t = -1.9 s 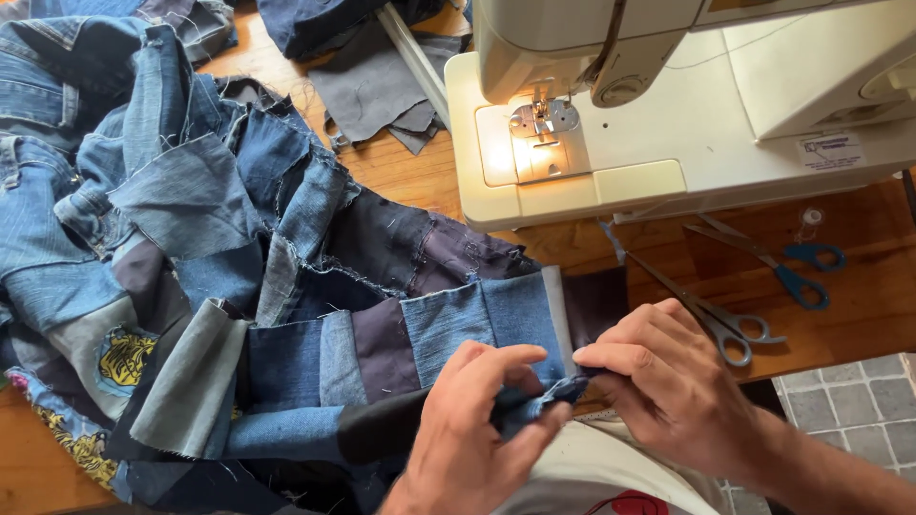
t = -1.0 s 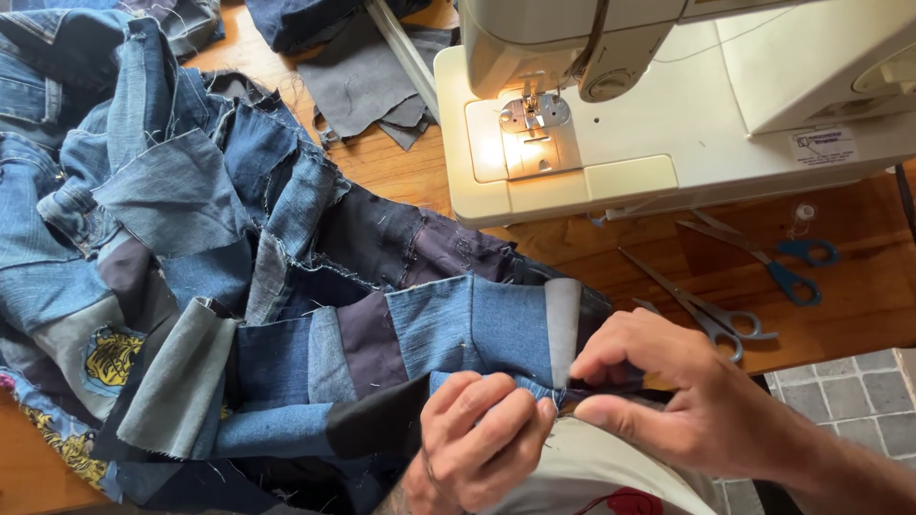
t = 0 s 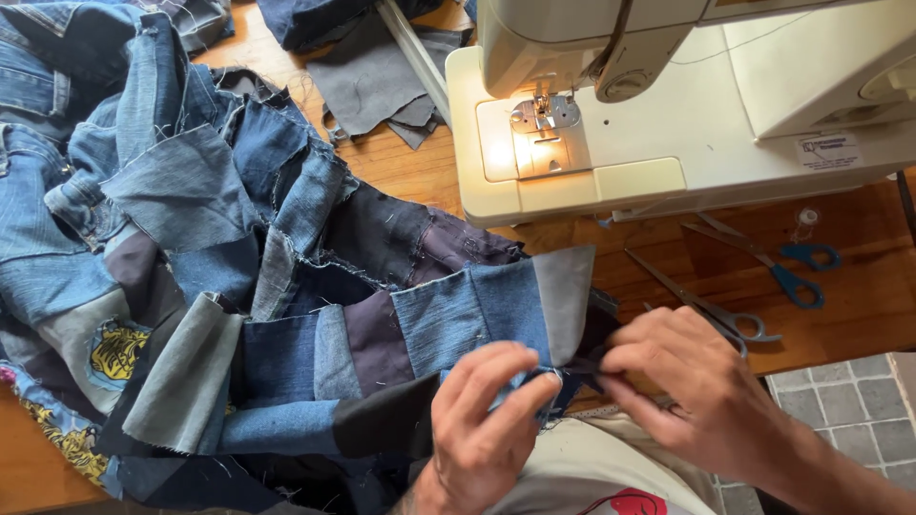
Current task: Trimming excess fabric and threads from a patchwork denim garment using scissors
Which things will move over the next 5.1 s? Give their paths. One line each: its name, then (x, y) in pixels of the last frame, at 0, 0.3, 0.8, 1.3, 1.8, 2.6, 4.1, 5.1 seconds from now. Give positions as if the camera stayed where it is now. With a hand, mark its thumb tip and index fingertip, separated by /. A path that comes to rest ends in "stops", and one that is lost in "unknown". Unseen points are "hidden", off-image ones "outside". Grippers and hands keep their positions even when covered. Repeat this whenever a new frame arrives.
grey-handled scissors: (698, 305) (698, 305) (698, 305) (698, 305) (698, 305) (694, 308) (632, 416) (635, 418)
left hand: (532, 398)/(550, 377) (521, 356)/(520, 349) (522, 389)/(546, 354) (499, 373)/(490, 299) (513, 378)/(477, 303) (503, 388)/(499, 344) (529, 398)/(517, 363) (532, 397)/(521, 362)
right hand: (595, 386)/(606, 368) (596, 350)/(599, 339) (492, 295)/(494, 261) (554, 340)/(551, 317) (534, 364)/(530, 363) (738, 330)/(714, 299) (696, 443)/(660, 408) (707, 454)/(666, 412)

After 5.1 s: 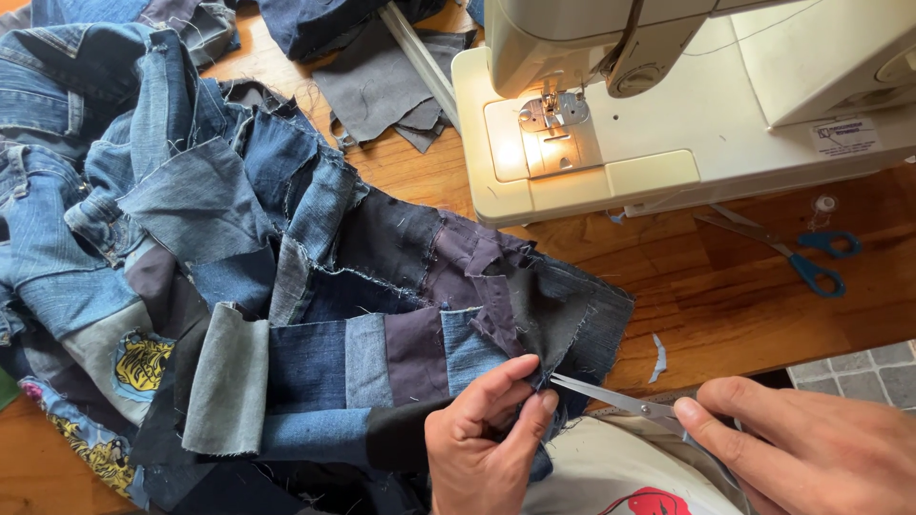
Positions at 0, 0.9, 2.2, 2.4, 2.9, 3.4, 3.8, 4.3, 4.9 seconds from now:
patchwork denim garment: (306, 273) (303, 274) (322, 273) (319, 275) (316, 274) (342, 296) (346, 298) (313, 332) (320, 287)
grey-handled scissors: (658, 415) (620, 386) (753, 380) (757, 380) (767, 348) (799, 370) (866, 395) (837, 364) outside
left hand: (551, 397)/(538, 363) (586, 413)/(498, 352) (599, 433)/(607, 431) (606, 418)/(606, 398) (549, 368)/(544, 348) (533, 352)/(527, 346) (543, 338)/(534, 328) (574, 427)/(575, 381) (571, 422)/(593, 418)
right hand: (732, 449)/(688, 408) (568, 390)/(605, 371) (696, 368)/(724, 396) (703, 365)/(729, 393) (702, 334)/(723, 318) (726, 341)/(729, 337) (780, 345)/(775, 343) (760, 338)/(742, 325) outside

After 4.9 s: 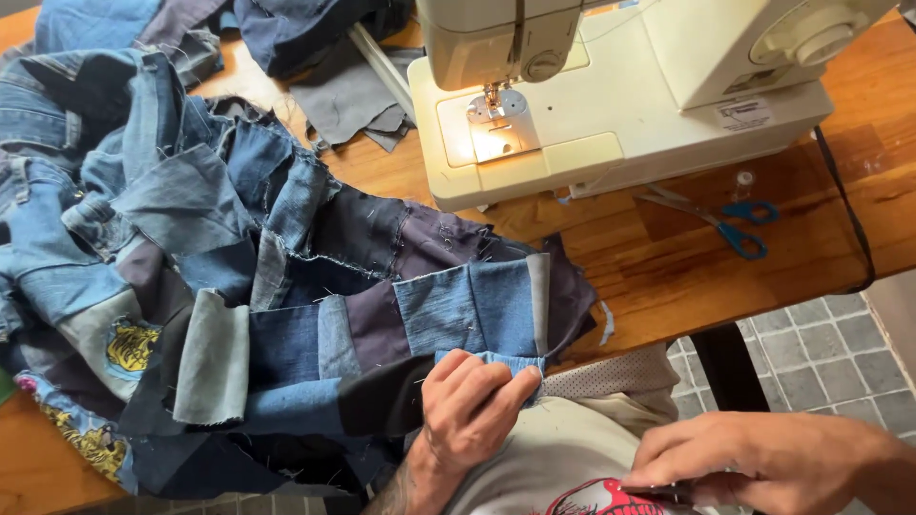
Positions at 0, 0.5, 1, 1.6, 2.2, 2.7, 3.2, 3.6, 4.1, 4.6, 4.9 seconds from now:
patchwork denim garment: (283, 262) (285, 256) (281, 253) (287, 247) (294, 248) (292, 247) (290, 244) (289, 236) (282, 239) (278, 235) (279, 232)
grey-handled scissors: (667, 492) (666, 453) (574, 277) (661, 237) (660, 246) (581, 251) (588, 253) (683, 268) (622, 287) (579, 301) (550, 332)
left hand: (514, 375)/(535, 371) (545, 376)/(531, 389) (550, 404)/(539, 372) (522, 270)/(523, 257) (509, 303)/(510, 280) (506, 320)/(507, 288) (511, 328)/(501, 296) (508, 325)/(469, 343) (423, 292)/(399, 337) (436, 337)/(441, 370) (454, 346)/(476, 340)
right hand: (685, 487)/(624, 497) (669, 454)/(624, 429) (599, 313)/(573, 281) (663, 289)/(653, 233) (643, 311)/(646, 248) (593, 285)/(580, 249) (597, 286)/(589, 247) (631, 344)/(628, 294) (530, 486)/(540, 484) (598, 345)/(559, 290) (549, 366)/(529, 315)

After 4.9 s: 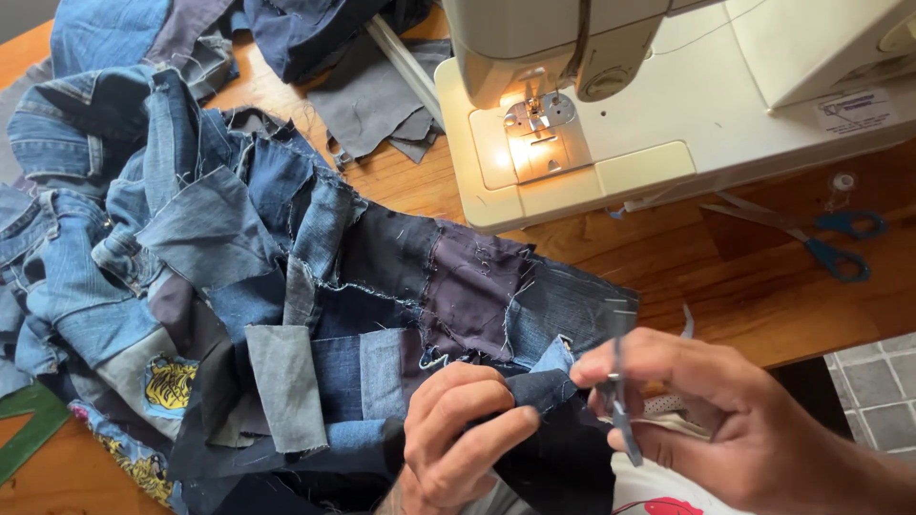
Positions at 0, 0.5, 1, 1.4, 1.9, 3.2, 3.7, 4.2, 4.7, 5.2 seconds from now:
patchwork denim garment: (312, 289) (318, 283) (330, 280) (330, 283) (333, 284) (338, 280) (329, 284) (336, 283) (331, 285) (324, 288)
grey-handled scissors: (618, 396) (642, 425) (652, 420) (647, 412) (642, 412) (628, 412) (635, 423) (637, 419) (643, 414) (718, 385)
left hand: (509, 421)/(533, 407) (503, 395)/(534, 373) (513, 366)/(526, 363) (528, 369)/(530, 361) (513, 364)/(530, 358) (525, 369)/(527, 360) (508, 354)/(524, 363) (531, 367)/(529, 365) (538, 373)/(530, 367) (513, 362)/(523, 365)
right hand: (618, 435)/(593, 376) (695, 469)/(658, 417) (700, 444)/(669, 407) (670, 499)/(668, 400) (671, 481)/(661, 397) (671, 455)/(643, 403) (688, 495)/(633, 425) (707, 455)/(652, 412) (699, 449)/(650, 405) (772, 441)/(716, 373)

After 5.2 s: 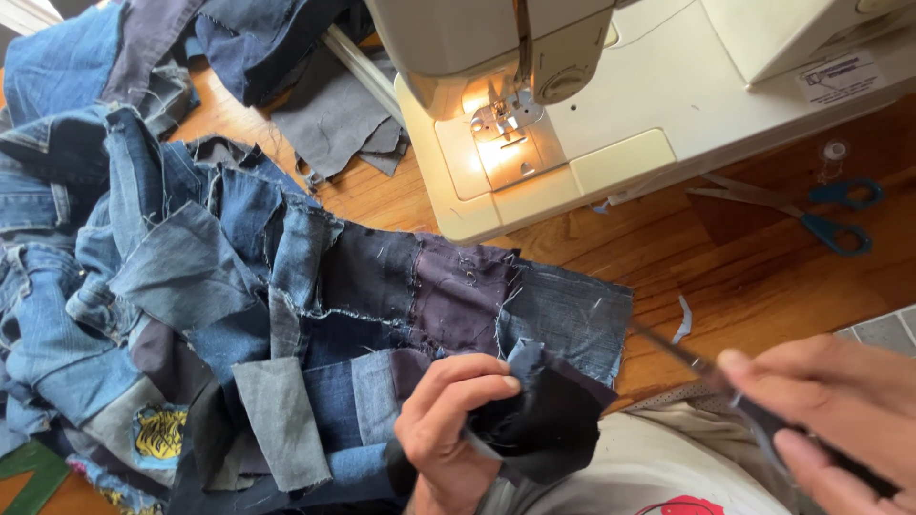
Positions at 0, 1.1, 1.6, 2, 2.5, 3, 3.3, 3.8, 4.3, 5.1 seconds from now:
patchwork denim garment: (299, 322) (298, 319) (299, 319) (299, 321) (283, 341) (287, 342) (289, 339) (292, 340) (291, 336) (297, 329)
grey-handled scissors: (719, 381) (651, 414) (696, 385) (677, 371) (655, 369) (653, 380) (650, 376) (658, 373) (623, 386) (748, 497)
left hand: (502, 379)/(514, 380) (509, 390)/(525, 388) (505, 390)/(518, 390) (501, 407)/(517, 398) outside/(546, 477) (562, 453)/(556, 451) (552, 442)/(553, 459) (556, 453)/(550, 462) (512, 415)/(515, 416) (513, 403)/(516, 408)
right hand: (779, 435)/(715, 369) (724, 454)/(664, 403) (767, 417)/(706, 369) (687, 409)/(648, 388) (581, 415)/(578, 411) (590, 422)/(589, 428) (595, 418)/(595, 425) (591, 408)/(597, 414) (653, 417)/(596, 357) (733, 491)/(700, 499)

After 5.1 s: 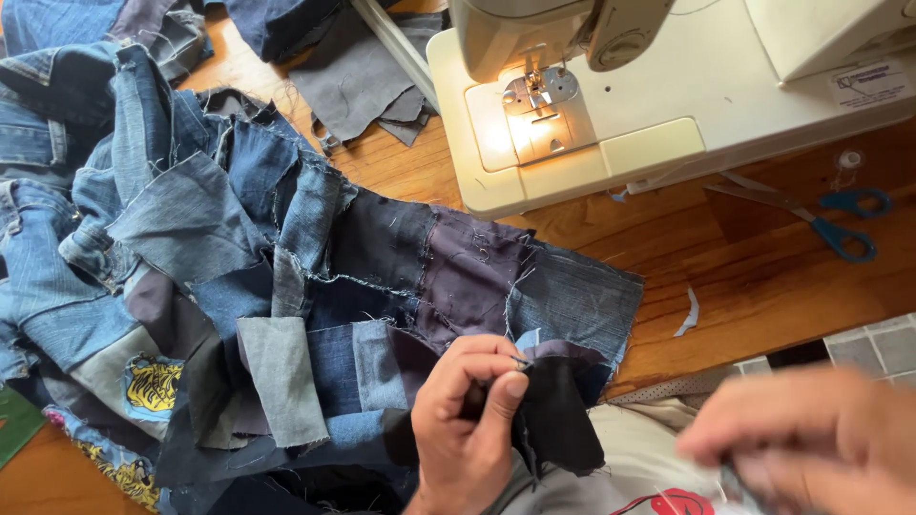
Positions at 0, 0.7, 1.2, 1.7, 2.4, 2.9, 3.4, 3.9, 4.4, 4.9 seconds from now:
grey-handled scissors: (733, 479) (690, 374) (671, 362) (688, 334) (644, 360) (656, 401) (649, 353) (601, 337) (662, 356) (670, 356)
left hand: (518, 371)/(518, 378) (524, 381)/(526, 379) (530, 384)/(532, 380) (522, 383)/(525, 381) (509, 381)/(511, 384) (583, 396)/(548, 409) (557, 386)/(540, 408) (523, 384)/(535, 393) (519, 370)/(528, 384) (538, 371)/(542, 383)
right hand: (718, 473)/(685, 480) (758, 416)/(719, 328) (740, 384)/(699, 318) (759, 366)/(718, 292) (581, 371)/(595, 379) (591, 404)/(603, 399) (591, 386)/(604, 401) (569, 377)/(562, 372) (731, 370)/(668, 330) (750, 386)/(692, 320)

